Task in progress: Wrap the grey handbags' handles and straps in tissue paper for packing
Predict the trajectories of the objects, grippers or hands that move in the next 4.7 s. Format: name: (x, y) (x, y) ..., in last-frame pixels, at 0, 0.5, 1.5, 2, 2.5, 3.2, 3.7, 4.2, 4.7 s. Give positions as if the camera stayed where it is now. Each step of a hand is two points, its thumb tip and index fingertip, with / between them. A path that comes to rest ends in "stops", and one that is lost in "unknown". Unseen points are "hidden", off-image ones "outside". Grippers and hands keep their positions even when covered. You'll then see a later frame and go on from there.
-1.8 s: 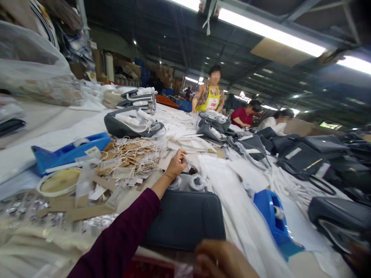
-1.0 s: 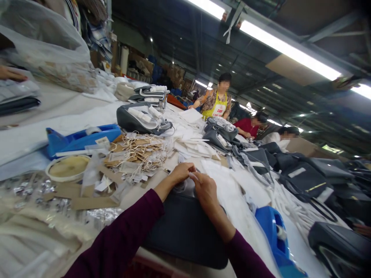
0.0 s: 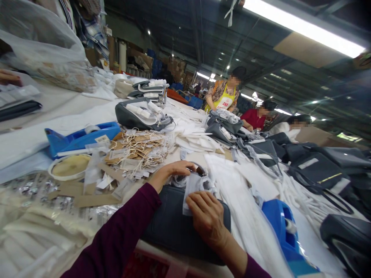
white tissue paper strip: (192, 192) (189, 200) (190, 203) (192, 200) (191, 205) (187, 213) (189, 209) (188, 214) (191, 210)
left hand: (186, 175)/(196, 174) (186, 176)/(195, 176) (183, 192)/(195, 183) (184, 185)/(193, 179) (190, 194)/(198, 194) (191, 202)/(193, 202) (188, 191)/(190, 192) (188, 190)/(192, 196) (178, 221)/(195, 217)
right hand: (195, 204)/(185, 203) (186, 225)/(178, 220) (183, 232)/(178, 224) (182, 233)/(179, 229) (181, 236)/(179, 231) (180, 236)/(179, 235) (182, 238)/(180, 236) stops

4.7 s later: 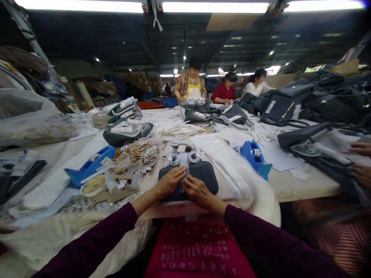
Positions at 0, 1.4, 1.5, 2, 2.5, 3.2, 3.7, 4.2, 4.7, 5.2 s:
white tissue paper strip: (184, 171) (182, 186) (182, 185) (182, 182) (183, 183) (185, 185) (185, 177) (186, 176) (186, 176) (184, 179)
piece of clear tape: hidden hidden hidden hidden hidden hidden hidden (262, 154) (266, 169) (215, 162)
left hand: (178, 181)/(188, 174) (184, 194)/(190, 185) (184, 194)/(190, 184) (179, 194)/(183, 184) (180, 194)/(183, 181) (182, 196)/(187, 190) stops
right hand: (185, 189)/(183, 188) (187, 215)/(182, 219) (187, 214)/(182, 219) (184, 180)/(184, 184) (184, 180)/(186, 182) (186, 175)/(185, 176) (273, 150)/(270, 150) (264, 145)/(266, 148) (266, 170)/(266, 172) (222, 170)/(223, 177)

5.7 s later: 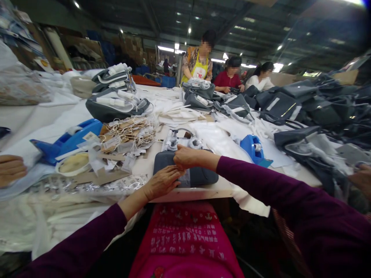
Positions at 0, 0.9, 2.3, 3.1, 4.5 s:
grey handbag: (185, 167) (185, 167) (186, 167) (186, 170) (212, 159)
white tissue paper strip: (184, 175) (184, 176) (183, 167) (182, 174) (205, 159)
piece of clear tape: (176, 158) (177, 166) hidden hidden hidden
left hand: (179, 182)/(186, 174) (179, 182)/(186, 178) (167, 162)/(160, 147) (185, 146)/(189, 135) (214, 152)/(209, 158)
right hand: (179, 165)/(182, 166) (176, 168)/(178, 168) (200, 155)/(208, 143) (199, 163)/(206, 150) (215, 175)/(214, 157)

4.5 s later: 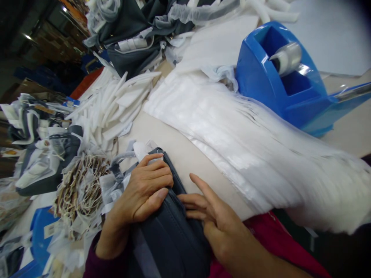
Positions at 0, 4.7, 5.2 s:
grey handbag: (162, 228) (127, 200) (136, 220)
left hand: (167, 189)/(173, 195) (165, 202)/(161, 195) unknown

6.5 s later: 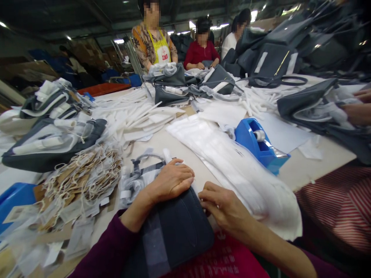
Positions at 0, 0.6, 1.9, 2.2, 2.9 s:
grey handbag: (169, 224) (170, 218) (116, 211) (135, 217) (141, 226)
right hand: (204, 201)/(206, 212) (203, 217)/(201, 201) (67, 274)/outside (112, 206)/(99, 200) (119, 217)/(123, 224)

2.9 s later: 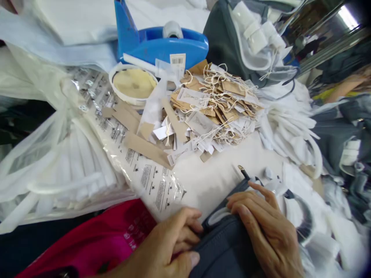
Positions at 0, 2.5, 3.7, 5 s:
grey handbag: (238, 243) (272, 237) outside outside
white foam sheet: hidden outside (200, 163) (198, 250)
left hand: (196, 258)/(207, 222) outside (185, 190)/(204, 170) (201, 231)/(234, 235)
right hand: (243, 210)/(237, 220) (225, 205)/(229, 206) (290, 247)/(267, 256) (252, 237)/(243, 252)

